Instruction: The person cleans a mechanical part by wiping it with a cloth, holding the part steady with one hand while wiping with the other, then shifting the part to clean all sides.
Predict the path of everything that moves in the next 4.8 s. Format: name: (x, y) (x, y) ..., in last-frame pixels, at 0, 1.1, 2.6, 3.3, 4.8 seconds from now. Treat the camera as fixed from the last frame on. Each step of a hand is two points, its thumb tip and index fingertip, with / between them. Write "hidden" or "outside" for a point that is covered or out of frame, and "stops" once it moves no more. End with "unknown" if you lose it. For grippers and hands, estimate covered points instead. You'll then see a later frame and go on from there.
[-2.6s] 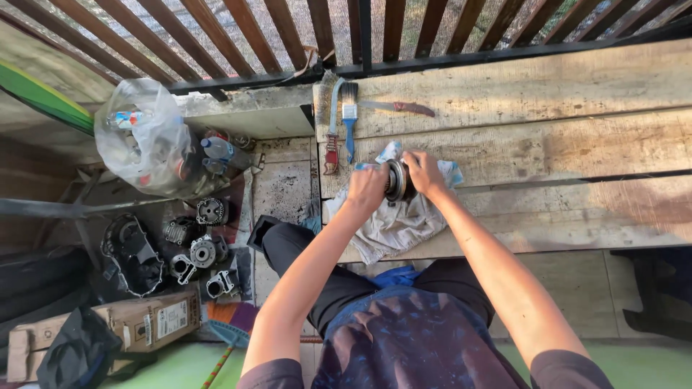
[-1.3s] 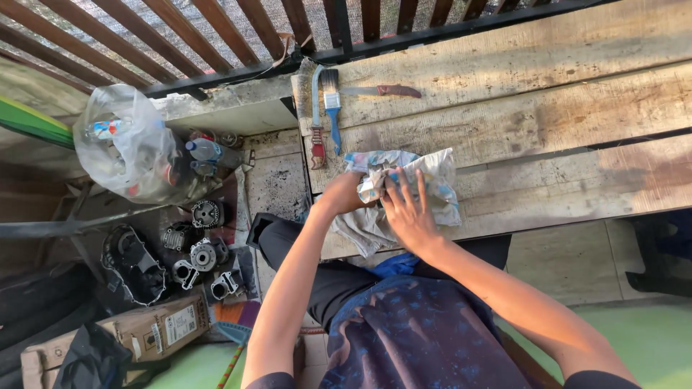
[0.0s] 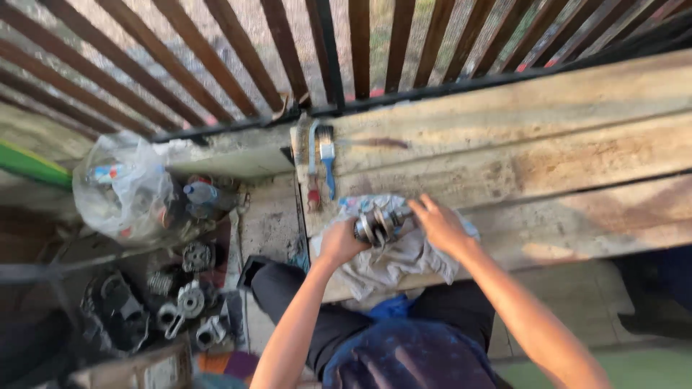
metal crankshaft: (377, 226) (387, 245) (367, 236) hidden (373, 241)
white cloth with blue dots: (400, 249) (394, 252) (400, 254) (396, 229) (404, 262)
left hand: (373, 244)/(360, 226) (375, 267)/(373, 243) (368, 258)/(350, 221) (371, 256)/(357, 230) (373, 264)/(356, 228)
right hand: (423, 219)/(410, 201) (421, 244)/(428, 226) (443, 213)/(444, 209) (377, 253)/(372, 227) (429, 242)/(448, 233)

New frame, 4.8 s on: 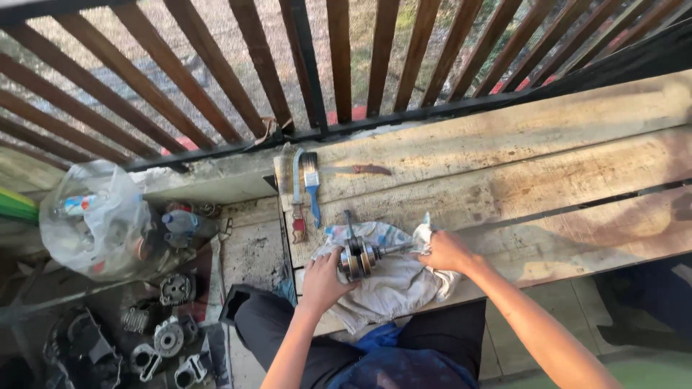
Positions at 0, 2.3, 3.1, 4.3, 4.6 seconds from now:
metal crankshaft: (358, 258) (357, 251) (358, 257) (361, 243) (363, 252)
left hand: (359, 282)/(340, 246) (512, 375)/(552, 293) (369, 274)/(338, 243) (374, 258)/(341, 239) (360, 243)/(339, 255)
right hand: (413, 256)/(430, 245) (382, 248)/(379, 231) (381, 249)/(376, 234) (396, 226)/(402, 232) (398, 227)/(405, 232)

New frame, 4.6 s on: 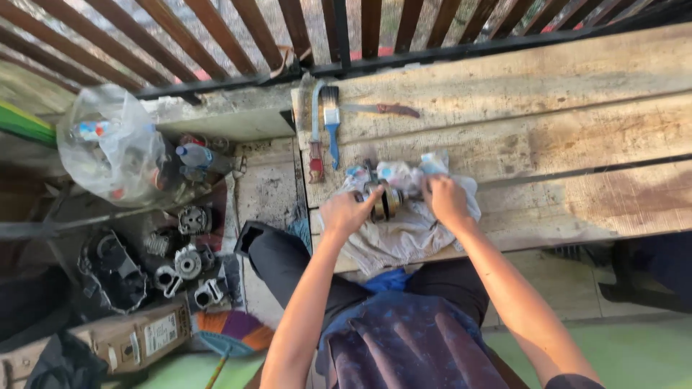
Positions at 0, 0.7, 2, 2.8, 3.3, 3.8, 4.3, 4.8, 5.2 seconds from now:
metal crankshaft: (384, 201) (375, 207) (379, 200) hidden hidden (382, 202) (382, 191) (381, 181) (373, 185)
white cloth with blue dots: (407, 219) (395, 208) (406, 219) (394, 194) (389, 195) (399, 205) (398, 216) (403, 207) (421, 168)
left hand: (383, 192)/(359, 202) (358, 194)/(355, 203) (356, 189)/(353, 207) (362, 191)/(353, 174) (361, 200)/(358, 189) (358, 185)/(356, 205) (360, 178)/(358, 190) (366, 180)/(358, 168) (364, 206)/(357, 170)
right hand: (424, 179)/(429, 185) (372, 178)/(372, 176) (429, 175)/(437, 190) (368, 209)/(369, 192) (388, 208)/(388, 182) (401, 181)/(402, 176) (419, 166)/(426, 178) (431, 148)/(432, 163) (435, 155)/(431, 156)

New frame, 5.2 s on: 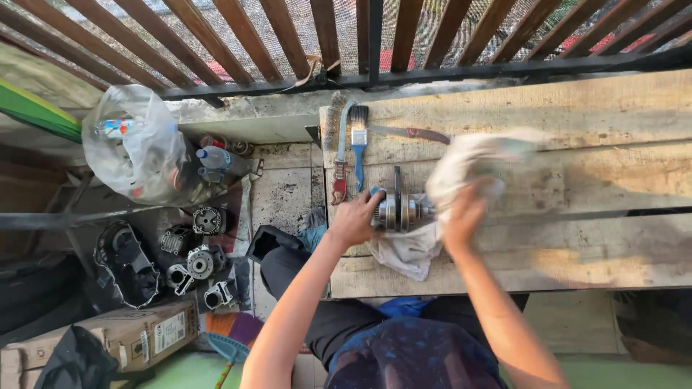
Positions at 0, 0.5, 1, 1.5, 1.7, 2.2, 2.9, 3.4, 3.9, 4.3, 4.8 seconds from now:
white cloth with blue dots: (449, 200) (418, 227) (419, 210) (424, 212) (423, 204) (426, 204) (412, 209) (413, 206) (412, 205) (413, 216) (420, 222)
left hand: (386, 231)/(382, 194) (374, 217)/(384, 196) (389, 218)/(385, 189) (397, 220)/(382, 185) (389, 212)/(381, 195) (384, 217)/(377, 203) (399, 217)/(380, 194) (387, 214)/(377, 198) (389, 215)/(385, 186) (402, 215)/(377, 194) (404, 218)/(381, 180)
right hand: (465, 189)/(460, 188) (405, 181)/(401, 179) (394, 205)/(393, 189) (398, 214)/(397, 203) (387, 210)/(393, 182) (377, 233)/(396, 199) (384, 184)/(393, 177) (388, 212)/(395, 190) (385, 214)/(385, 191) (416, 187)/(418, 186) (427, 199)/(429, 188)

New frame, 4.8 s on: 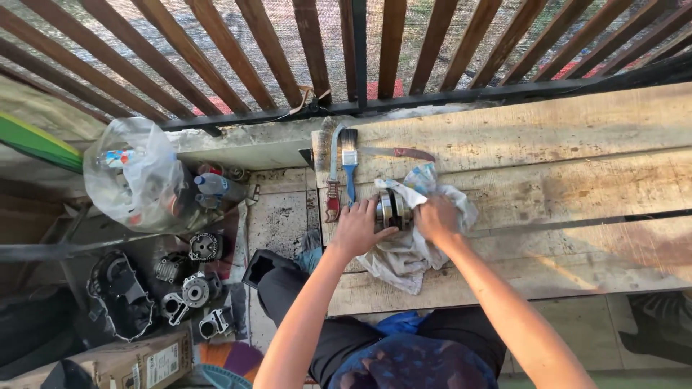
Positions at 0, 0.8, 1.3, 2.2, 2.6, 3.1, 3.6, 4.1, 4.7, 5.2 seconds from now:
white cloth with blue dots: (413, 232) (414, 239) (431, 230) (433, 224) (426, 232) (439, 222) (410, 215) (436, 227) (444, 198) (435, 218)
left hand: (397, 229)/(372, 194) (394, 230)/(371, 193) (396, 228)/(371, 192) (397, 227)/(371, 193) (396, 229)/(371, 194) (395, 230)/(372, 193) (393, 229)/(367, 197) (393, 227)/(370, 192) (396, 225)/(370, 188) (397, 205)/(368, 207)
right hand: (418, 210)/(419, 199) (411, 196)/(416, 206) (458, 181)/(464, 198) (459, 182)/(462, 181) (419, 192)/(423, 197) (467, 173)/(465, 191) (380, 197)/(377, 187) (425, 199)/(423, 194) (476, 176)/(463, 196) (471, 196)/(463, 200)

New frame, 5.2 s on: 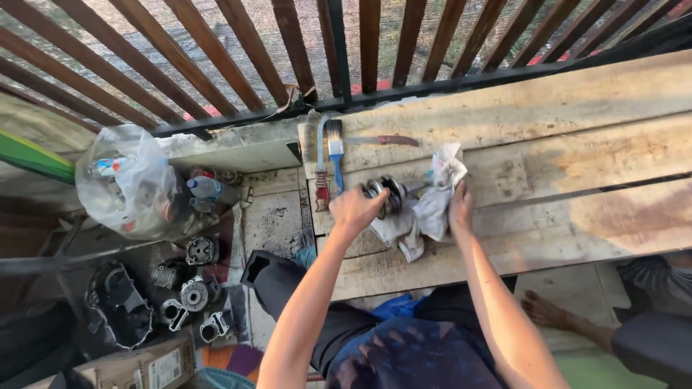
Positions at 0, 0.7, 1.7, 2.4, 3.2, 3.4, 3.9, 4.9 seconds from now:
white cloth with blue dots: (429, 205) (399, 213) (387, 197) (388, 207) stops
left hand: (390, 192)/(362, 196) (364, 216)/(362, 202) (367, 226)/(362, 222) (368, 226)/(368, 216) (374, 232)/(368, 219) (369, 225)/(366, 215) (370, 228)/(365, 209) (379, 241)/(367, 211)
right hand: (462, 180)/(455, 186) (362, 219)/(366, 201) (358, 204)/(367, 200) (359, 207)/(366, 201) stops

